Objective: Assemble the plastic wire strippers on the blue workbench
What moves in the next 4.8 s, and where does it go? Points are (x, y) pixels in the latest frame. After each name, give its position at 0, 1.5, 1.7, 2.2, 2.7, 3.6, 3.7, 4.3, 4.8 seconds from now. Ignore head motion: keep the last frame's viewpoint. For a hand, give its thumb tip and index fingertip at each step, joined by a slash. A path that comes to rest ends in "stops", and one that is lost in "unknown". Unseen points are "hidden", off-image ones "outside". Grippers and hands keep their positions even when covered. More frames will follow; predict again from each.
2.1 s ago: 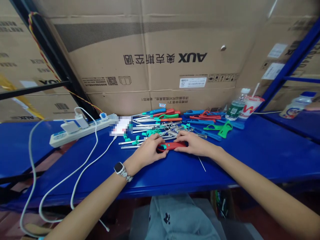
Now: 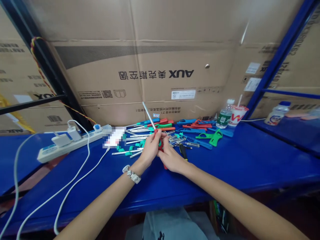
red plastic tool with metal tube: (159, 139) (130, 145) (131, 144) (145, 145) stops
small green plastic collar: hidden (148, 140) (148, 140) (172, 133) stops
left hand: (164, 128)/(165, 137) (136, 144)/(132, 150) (138, 144)/(133, 150) (149, 146)/(147, 151) (148, 147)/(145, 152) (150, 148)/(146, 154) (150, 148)/(146, 153) (150, 148)/(147, 153) (149, 147)/(147, 151)
right hand: (156, 151)/(155, 136) (147, 147)/(148, 146) (146, 146)/(147, 144) (173, 132)/(172, 133) (174, 130)/(174, 131) (171, 133)/(173, 134) (171, 133)/(173, 135) (173, 134)/(175, 136) (173, 131)/(173, 133)

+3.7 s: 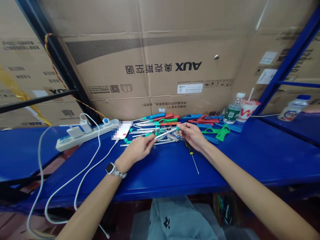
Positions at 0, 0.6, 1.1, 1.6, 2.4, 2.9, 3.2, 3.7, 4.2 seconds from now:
right hand: (177, 126)/(179, 128) (179, 127)/(181, 130) (179, 123)/(179, 126) (178, 127)/(184, 130) (179, 122)/(186, 136) (178, 122)/(185, 135) (177, 122)/(183, 132) (178, 119)/(183, 134) (178, 119)/(185, 134)

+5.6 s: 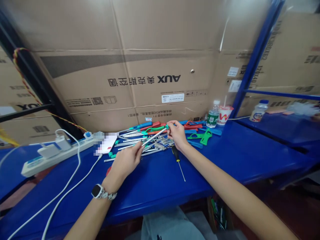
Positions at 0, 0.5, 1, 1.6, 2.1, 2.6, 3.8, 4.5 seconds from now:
red plastic tool with metal tube: (140, 147) (140, 149) (139, 149) (145, 148) (147, 149) (149, 150) (143, 165) (155, 161)
small green plastic collar: (167, 127) (163, 133) (163, 137) (148, 146) (149, 146) hidden hidden hidden
black and yellow screwdriver: (178, 159) (178, 159) (178, 159) (178, 159) (178, 159) (178, 159) (178, 159) (175, 153)
left hand: (142, 148)/(140, 151) (143, 148)/(140, 154) (142, 150)/(139, 154) (147, 152)/(146, 142) (149, 153)/(150, 145) (148, 131)/(153, 136) (141, 149)/(134, 165) (163, 164)/(161, 160)
right hand: (166, 122)/(167, 124) (162, 128)/(165, 132) (163, 133)/(166, 135) (143, 147)/(151, 146) (142, 148)/(150, 147) (146, 160)/(150, 144) (145, 171)/(140, 159) (172, 153)/(170, 142)

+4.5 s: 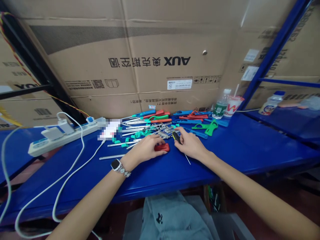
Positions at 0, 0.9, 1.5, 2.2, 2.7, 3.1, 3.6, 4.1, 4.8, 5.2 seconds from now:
red plastic tool with metal tube: (158, 148) (142, 155) (142, 155) (142, 155) (142, 155) (153, 151) (152, 149) (151, 150) (144, 153) (144, 153)
black and yellow screwdriver: (179, 141) (150, 128) (154, 126) (158, 123) (156, 124) (161, 123) (163, 125) (160, 126) (157, 125) (155, 126)
left hand: (166, 151)/(164, 147) (147, 139)/(146, 141) (142, 141)/(146, 140) (147, 141)/(147, 142) (147, 140)/(148, 142) (160, 146)/(157, 144) (162, 151)/(157, 149) (162, 152)/(157, 149) (170, 116)/(161, 115) (162, 113)/(165, 111)
right hand: (176, 141)/(173, 130) (144, 129)/(150, 123) (148, 126)/(156, 123) (153, 120)/(161, 119) (150, 124)/(159, 121) (154, 124)/(160, 121) (155, 124)/(162, 120) (153, 128)/(158, 121) (149, 131)/(154, 127) (153, 129)/(158, 132)

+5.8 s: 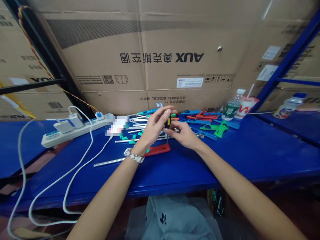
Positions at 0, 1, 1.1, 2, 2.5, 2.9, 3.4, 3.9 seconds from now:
red plastic tool with metal tube: (153, 151) (153, 151) (153, 151) (153, 151) (153, 151) (158, 149) stops
black and yellow screwdriver: (168, 125) (169, 125) (168, 125) (169, 125) (169, 125) (169, 125) (168, 127) (175, 127)
left hand: (174, 110)/(175, 112) (174, 109)/(178, 115) (174, 109)/(177, 110) (175, 110)/(176, 114) (175, 112)/(177, 115) (166, 138)/(165, 133) (166, 151)/(165, 147) (167, 152)/(164, 148)
right hand: (163, 130)/(169, 133) (163, 129)/(164, 131) (164, 129)/(165, 132) (162, 130)/(166, 129) (162, 130)/(165, 129) (165, 130)/(164, 131) (160, 132)/(164, 127) (164, 132)/(173, 130)

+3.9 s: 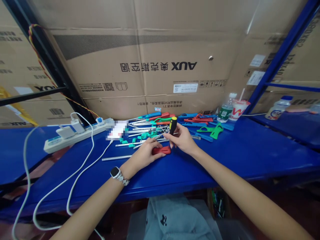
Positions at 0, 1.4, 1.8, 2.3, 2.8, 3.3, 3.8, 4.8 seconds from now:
red plastic tool with metal tube: (158, 151) (157, 136) (162, 118) stops
black and yellow screwdriver: (173, 130) (184, 149) stops
left hand: (166, 154)/(163, 150) (156, 139)/(158, 129) (148, 120)/(152, 119) (147, 123)/(151, 122) (157, 129)/(158, 130) (185, 124)/(186, 123) (194, 120)/(196, 117) (191, 131)/(193, 129)
right hand: (162, 134)/(170, 133) (167, 140)/(164, 134) (168, 121)/(167, 118) (169, 121)/(167, 118) (173, 128)/(171, 128) (206, 126)/(201, 121) (206, 121)/(201, 117) (202, 124)/(197, 121)

